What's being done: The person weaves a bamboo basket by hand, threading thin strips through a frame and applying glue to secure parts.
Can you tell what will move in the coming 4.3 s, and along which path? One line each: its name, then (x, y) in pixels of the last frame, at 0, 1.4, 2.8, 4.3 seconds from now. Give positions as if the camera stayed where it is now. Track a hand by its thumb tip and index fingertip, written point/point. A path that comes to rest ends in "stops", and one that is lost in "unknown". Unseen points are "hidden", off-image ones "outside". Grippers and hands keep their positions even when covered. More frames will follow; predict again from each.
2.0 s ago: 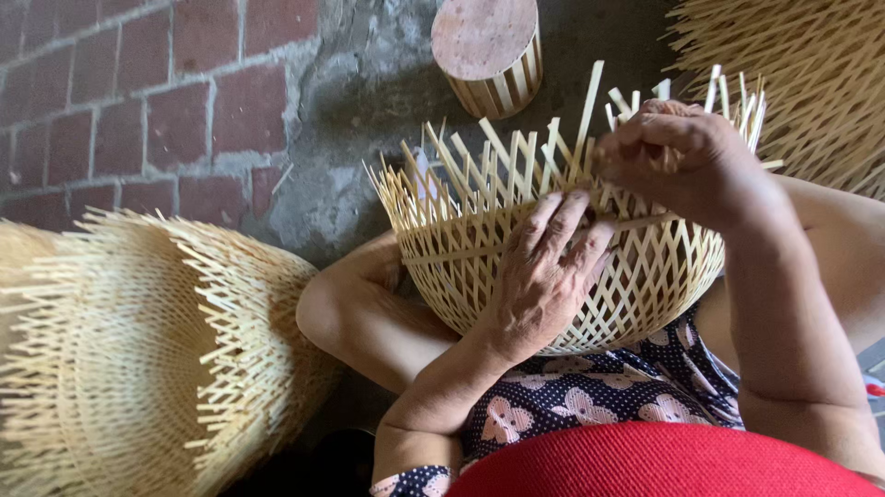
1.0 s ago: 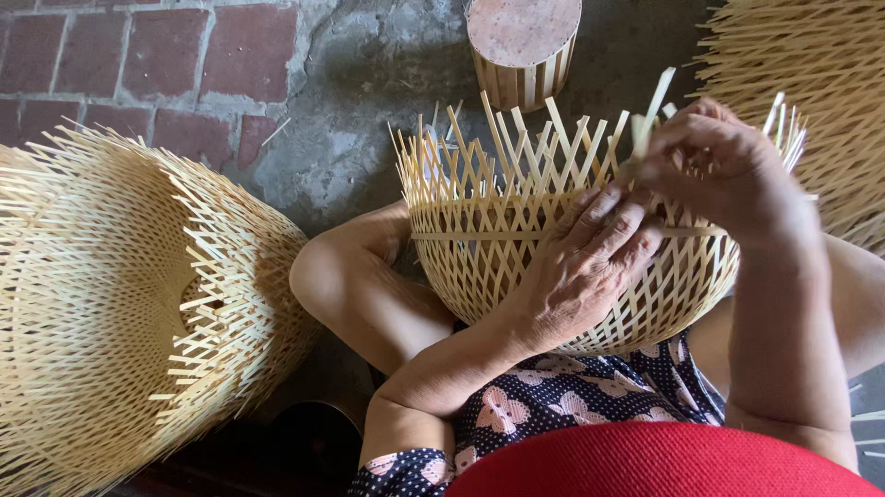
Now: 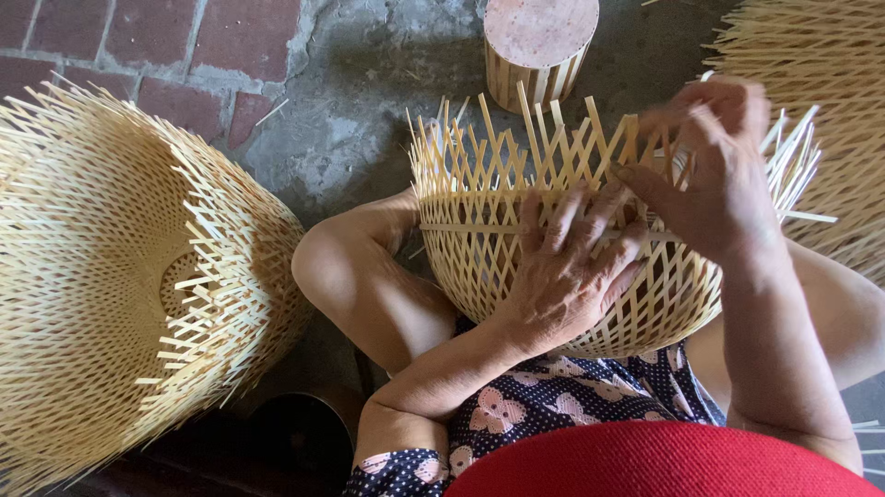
open-weave bamboo basket: (588, 242) (590, 243) (577, 245) (553, 238)
left hand: (645, 269)/(639, 223) (665, 262)/(660, 216) (613, 268)/(572, 209) (553, 145)/(536, 119)
right hand: (616, 176)/(639, 134) (612, 172)/(620, 144) (554, 163)/(569, 150) (721, 213)/(686, 198)

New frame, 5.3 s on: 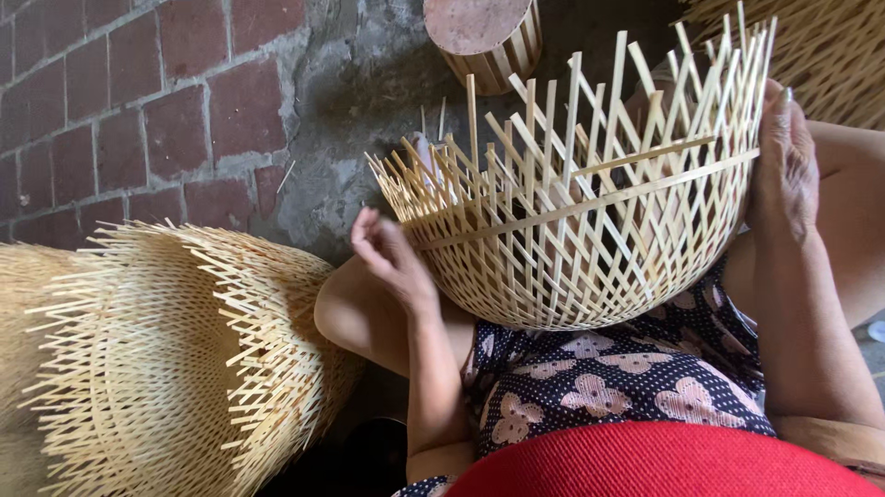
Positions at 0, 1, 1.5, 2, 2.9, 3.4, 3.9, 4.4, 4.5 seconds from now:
open-weave bamboo basket: (581, 214) (596, 218) (596, 212) (595, 211) (593, 218) (596, 216) (603, 213) (594, 214) (595, 213)
left hand: (394, 221)/(381, 207) (601, 228)/(585, 169) (598, 186)/(585, 168) (591, 179)/(582, 170) (588, 180)/(593, 164) (588, 181)/(593, 165) (590, 179)/(595, 165) (623, 214)/(592, 164) (612, 213)/(589, 166)
right hand: (789, 91)/(753, 73) (653, 162)/(659, 159) (603, 157)/(623, 127) (686, 183)/(686, 170) (660, 150)/(678, 124) (642, 146)/(673, 147) (683, 160)/(688, 151) (664, 144)/(679, 139) (675, 143)/(684, 139)

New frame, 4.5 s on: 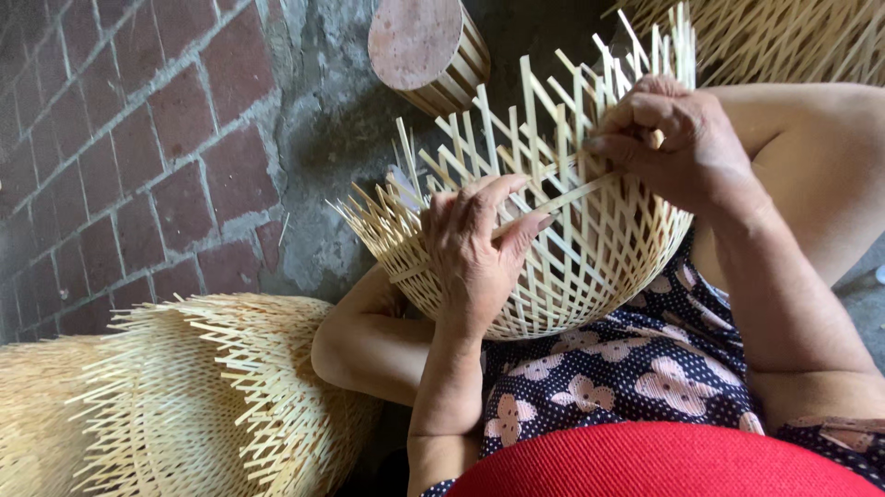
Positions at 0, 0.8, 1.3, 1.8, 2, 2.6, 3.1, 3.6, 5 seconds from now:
open-weave bamboo basket: (536, 221) (545, 177) (557, 188) (547, 198) (544, 206) (537, 194) (565, 195) (596, 198) (545, 245)
long thin bamboo strip: hidden hidden outside outside outside outside outside outside (722, 108)
left hand: (548, 219)/(514, 181) (470, 217)/(435, 189) (483, 220)/(433, 199) (474, 227)/(428, 197) (477, 227)/(426, 197) (462, 220)/(416, 190) (502, 226)/(458, 196) (547, 223)/(509, 196) (520, 270)/(482, 239)
right hand: (599, 141)/(608, 134) outside outside outside outside outside outside outside (605, 182)/(597, 167)

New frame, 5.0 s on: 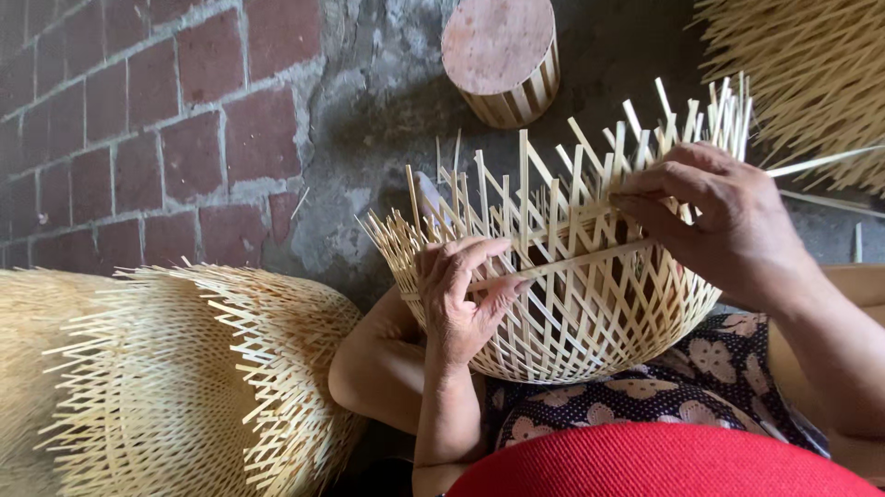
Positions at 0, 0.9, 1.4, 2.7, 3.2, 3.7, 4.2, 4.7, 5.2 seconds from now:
long thin bamboo strip: (788, 170) (764, 170) (735, 176) (761, 165) (761, 182) (759, 169) (759, 166) (755, 174) (737, 174)
left hand: (531, 283)/(498, 245) (539, 284)/(509, 247) (543, 290)/(512, 249) (571, 285)/(548, 234) (569, 279)/(551, 232) (569, 283)/(539, 233) (569, 288)/(533, 232) stops
right hand: (631, 210)/(625, 194) (634, 219)/(638, 205) (619, 226)/(619, 208) (623, 235)/(614, 210) (618, 235)/(611, 212) (627, 237)/(627, 216) (627, 228)/(629, 209) (629, 229)/(639, 222) (631, 223)/(639, 219)

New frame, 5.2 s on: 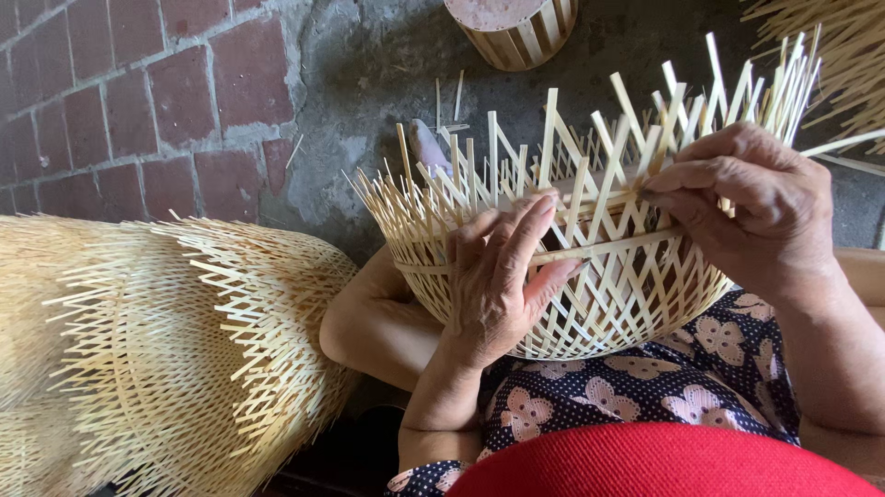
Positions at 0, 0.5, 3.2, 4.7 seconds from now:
long thin bamboo strip: (809, 152) (803, 165) (771, 179) (873, 161)
small glue bottle with red cap: hidden hidden (856, 213) (685, 201)
left hand: (580, 265)/(542, 204) (578, 263)/(544, 204) (578, 252)/(570, 206) (589, 260)/(565, 206)
right hand: (651, 192)/(661, 188) (649, 210)/(648, 187) (755, 247)/(806, 185) (651, 250)/(669, 187)

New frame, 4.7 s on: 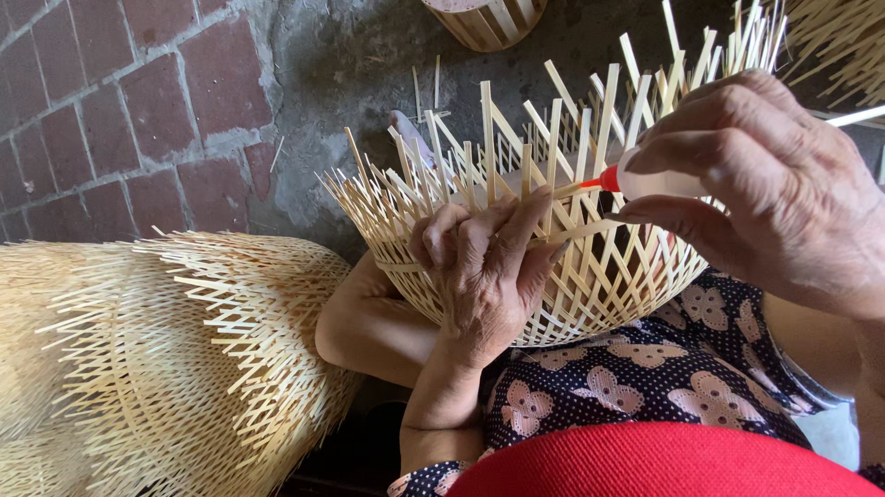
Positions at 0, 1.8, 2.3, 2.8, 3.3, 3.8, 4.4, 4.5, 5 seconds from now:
open-weave bamboo basket: (553, 214) (575, 193) (625, 166) (573, 205) (550, 215) (548, 217) (547, 218) (545, 219) (557, 211)
long thin bamboo strip: (843, 120) (862, 85) outside (780, 122) (779, 126) (778, 113) (758, 95) (761, 90) (810, 64)
left hand: (571, 244)/(541, 192) (536, 244)/(488, 206) (562, 216)/(522, 179) (552, 218)/(517, 174) (557, 225)/(541, 182) (558, 226)/(546, 185) (558, 225)/(542, 184) (556, 225)/(535, 180) (563, 231)/(551, 180)

